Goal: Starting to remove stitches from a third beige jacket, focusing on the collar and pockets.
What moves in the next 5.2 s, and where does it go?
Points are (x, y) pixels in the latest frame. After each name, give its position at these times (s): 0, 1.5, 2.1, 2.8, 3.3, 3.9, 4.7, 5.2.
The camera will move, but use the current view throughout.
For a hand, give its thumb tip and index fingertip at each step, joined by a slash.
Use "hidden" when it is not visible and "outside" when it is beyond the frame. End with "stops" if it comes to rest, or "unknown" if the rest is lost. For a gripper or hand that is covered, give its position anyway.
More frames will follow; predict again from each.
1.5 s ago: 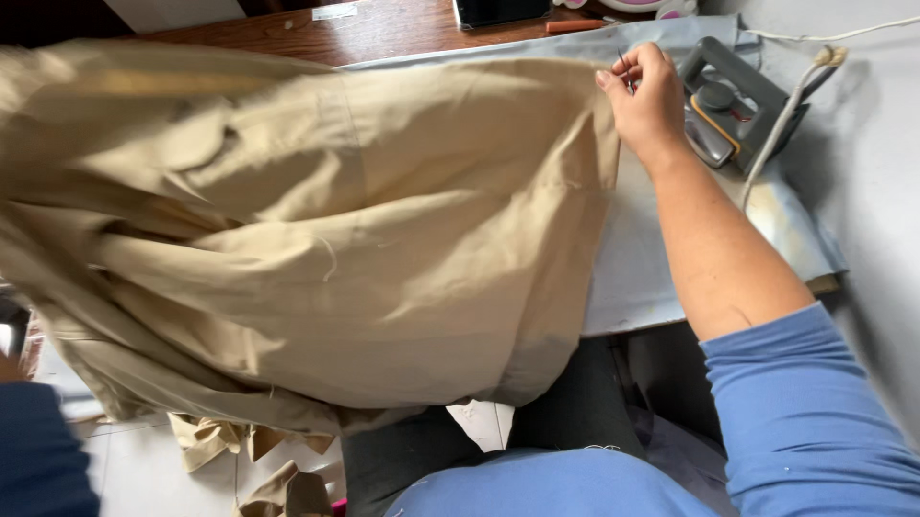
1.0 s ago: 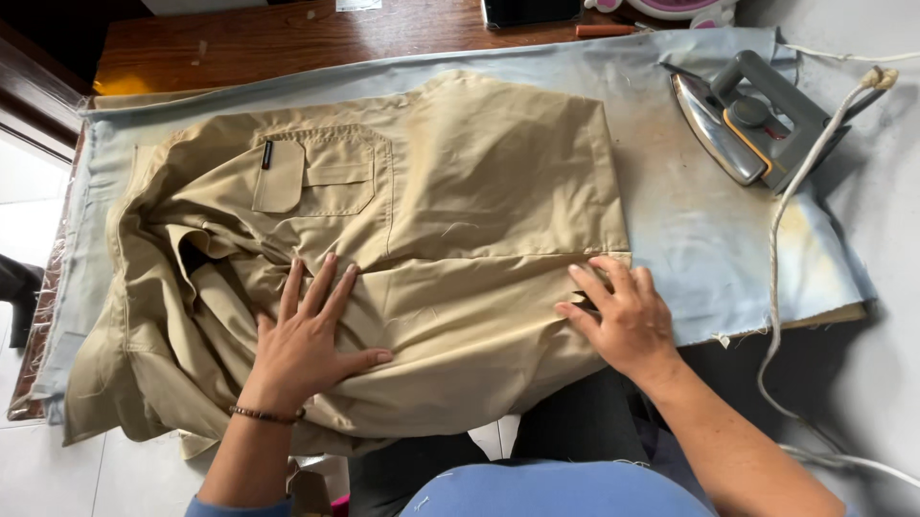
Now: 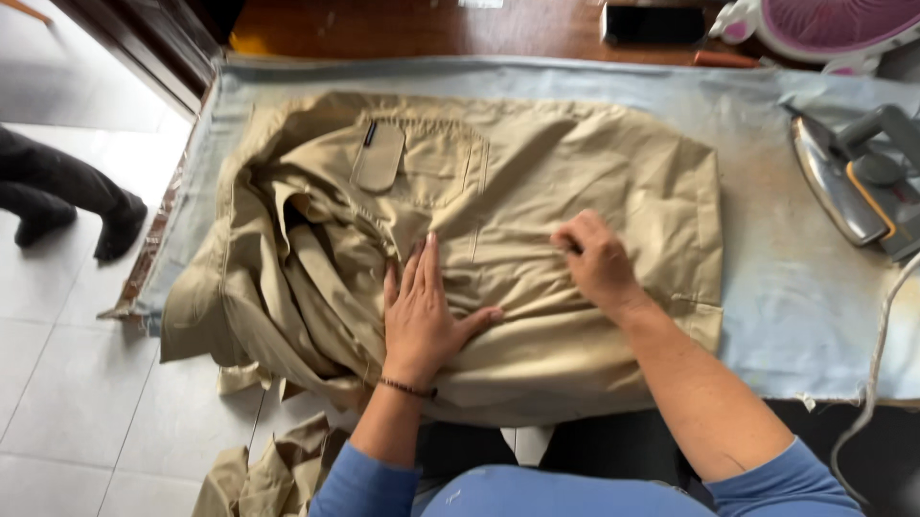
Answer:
small black and red thread snips: (572, 247) (447, 253) (722, 324) (731, 372) (724, 365) (720, 334) (693, 317) (697, 320)
left hand: (507, 331)/(436, 250) (425, 252)/(419, 257) (492, 333)/(478, 268) (647, 321)/(642, 314) (668, 310)/(664, 306) (679, 307)/(664, 301) (681, 306)/(662, 301) (651, 317)/(638, 329)
right hand: (562, 255)/(562, 255) (448, 265)/(453, 261) (677, 340)/(711, 313) (685, 376)/(697, 353) (680, 377)/(693, 354) (699, 344)/(698, 329) (688, 326)/(690, 327) (663, 338)/(693, 315)

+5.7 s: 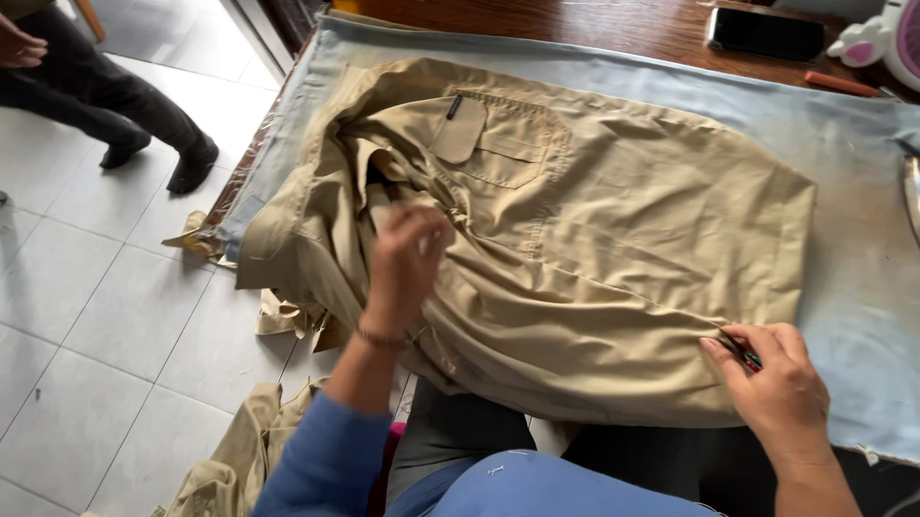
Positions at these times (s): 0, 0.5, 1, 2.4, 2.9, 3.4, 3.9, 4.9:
beige jacket: (517, 251) (516, 251) (501, 244) (492, 233) (492, 235) (493, 235) (492, 233) (496, 241)
small black and red thread snips: (739, 349) (750, 346) (564, 242) (435, 171) (433, 168) (432, 169) (437, 161) (420, 171)
left hand: (447, 243)/(449, 238) (438, 179)/(432, 186) (407, 181)/(408, 185) (431, 188)/(425, 185) (433, 187)/(426, 184) (432, 188)/(426, 184) (432, 180)/(424, 181) (404, 174)/(402, 179)
right hand: (710, 355)/(729, 341) (710, 352)/(730, 342) (554, 260)/(554, 234) (437, 185)/(438, 167) (439, 185)/(440, 166) (440, 186)/(442, 167) (437, 176)/(440, 160) (431, 185)/(436, 181)

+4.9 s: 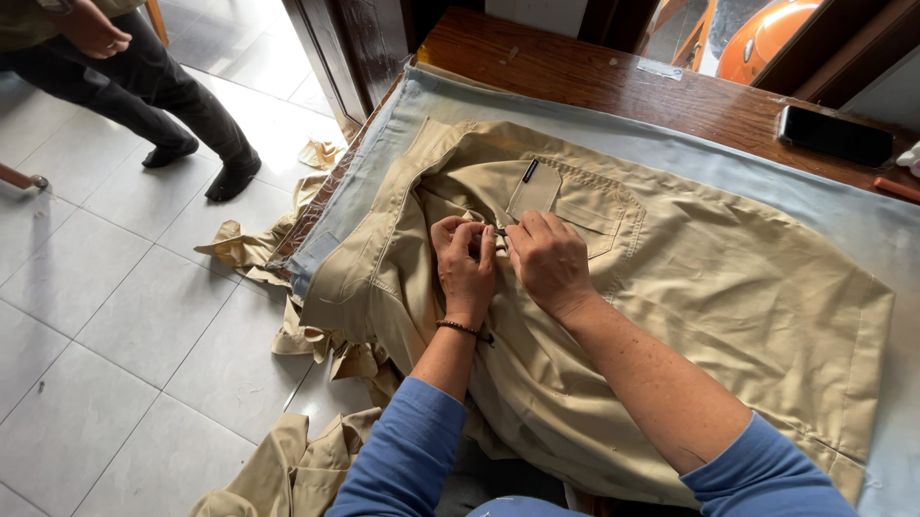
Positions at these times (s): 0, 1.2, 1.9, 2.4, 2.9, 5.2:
beige jacket: (582, 316) (584, 325) (597, 323) (576, 305) (629, 306) (639, 339)
small black and red thread snips: (503, 233) (449, 389) outside (861, 475) hidden hidden
left hand: (490, 235)/(486, 239) (279, 259)/(295, 273) (382, 256)/(378, 249) (514, 297)/(524, 285) (595, 167)/(590, 167) (423, 221)/(416, 186)
right hand: (512, 247)/(518, 244) (433, 426)/(411, 381) (802, 510)/outside (831, 467)/(849, 471) outside unknown

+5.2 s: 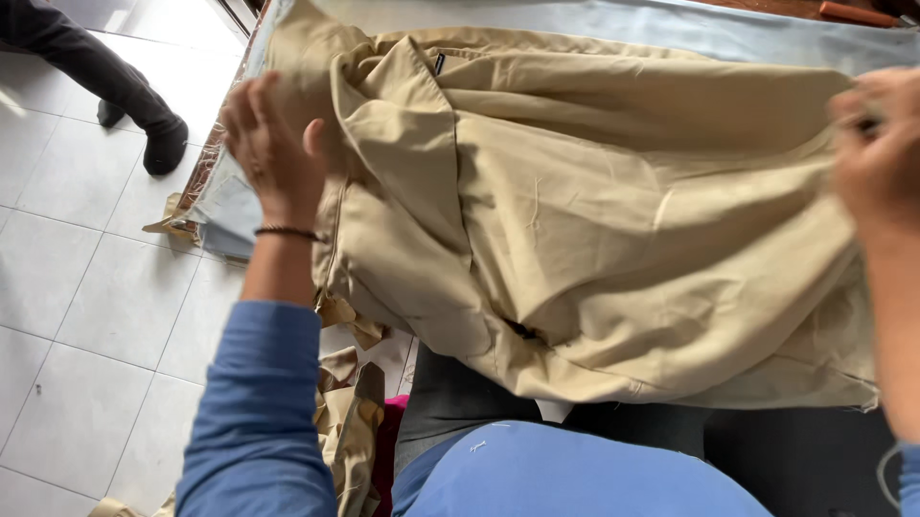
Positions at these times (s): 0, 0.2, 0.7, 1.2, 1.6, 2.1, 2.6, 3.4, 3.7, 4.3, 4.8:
small black and red thread snips: hidden (714, 177) (731, 159) (565, 225) (476, 273) (482, 263) (530, 230) (637, 189) (698, 167) outside outside
left hand: (316, 138)/(288, 95) (442, 196)/(430, 144) (427, 241)/(425, 206) (456, 282)/(448, 284) (453, 275)/(441, 278) (447, 264)/(441, 264) (472, 253)/(463, 251) (235, 331)/(251, 357) (298, 318)/(274, 312) (303, 303)/(286, 292) (263, 288)/(262, 213)

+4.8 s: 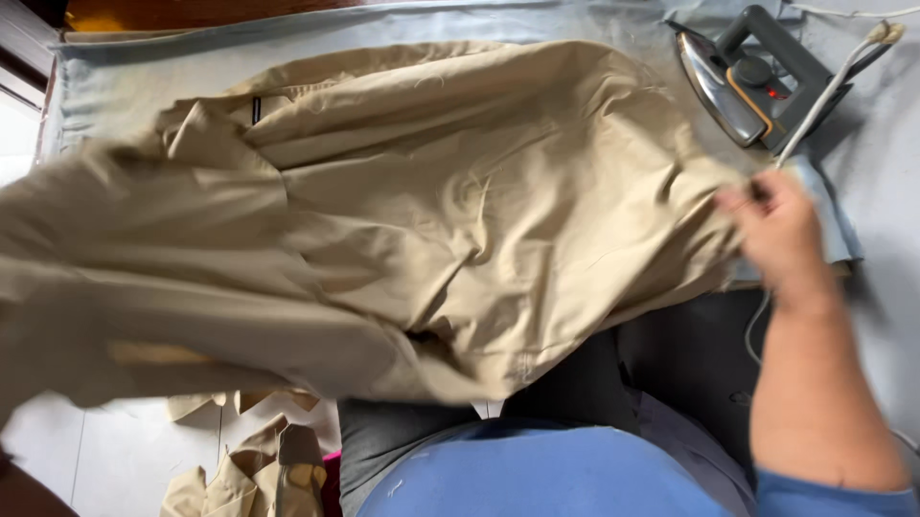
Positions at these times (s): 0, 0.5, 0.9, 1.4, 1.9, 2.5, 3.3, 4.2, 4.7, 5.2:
beige jacket: (395, 230) (342, 177) (345, 177) (368, 168) (349, 190) (341, 196) (339, 199) (393, 191) (350, 199) (341, 193)
small black and red thread snips: (756, 194) (672, 90) (635, 135) (580, 203) (583, 227) (576, 266) (519, 224) (536, 238) stops
right hand: (725, 199)/(740, 202) (643, 106)/(666, 106) (595, 240)/(554, 215) (594, 209)/(565, 179) (581, 227)/(569, 202) (594, 284)/(573, 256) (524, 240)/(530, 236) (532, 242)/(534, 235) (525, 249)/(530, 236) (525, 245)/(530, 232)

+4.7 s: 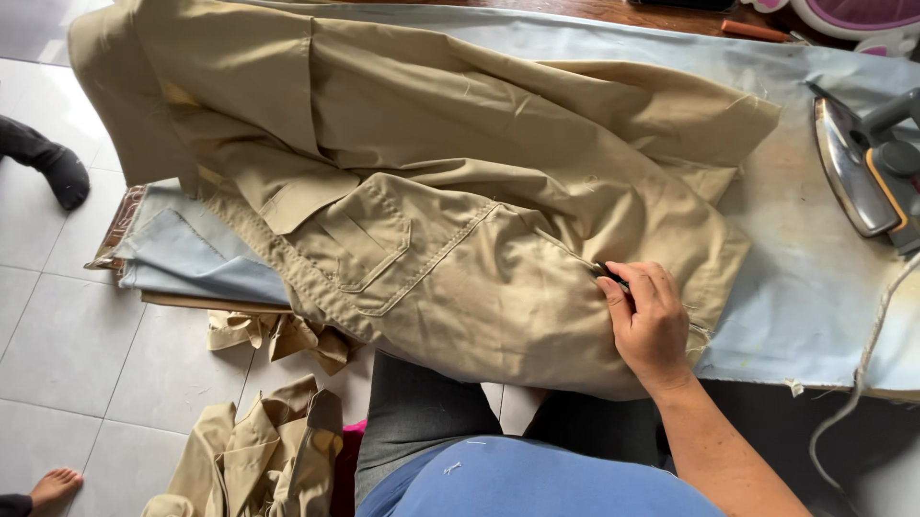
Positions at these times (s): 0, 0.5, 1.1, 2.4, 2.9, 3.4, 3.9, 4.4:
small black and red thread snips: (614, 279) (617, 275) (617, 276) (493, 213) (509, 237) (520, 251) (494, 208) (524, 218)
right hand: (604, 286)/(612, 275) (605, 282)/(613, 271) (608, 282)/(617, 269) (493, 226)/(498, 217) (499, 247)/(504, 237) (503, 258)/(507, 245) (501, 218)/(508, 214) (513, 223)/(518, 221)

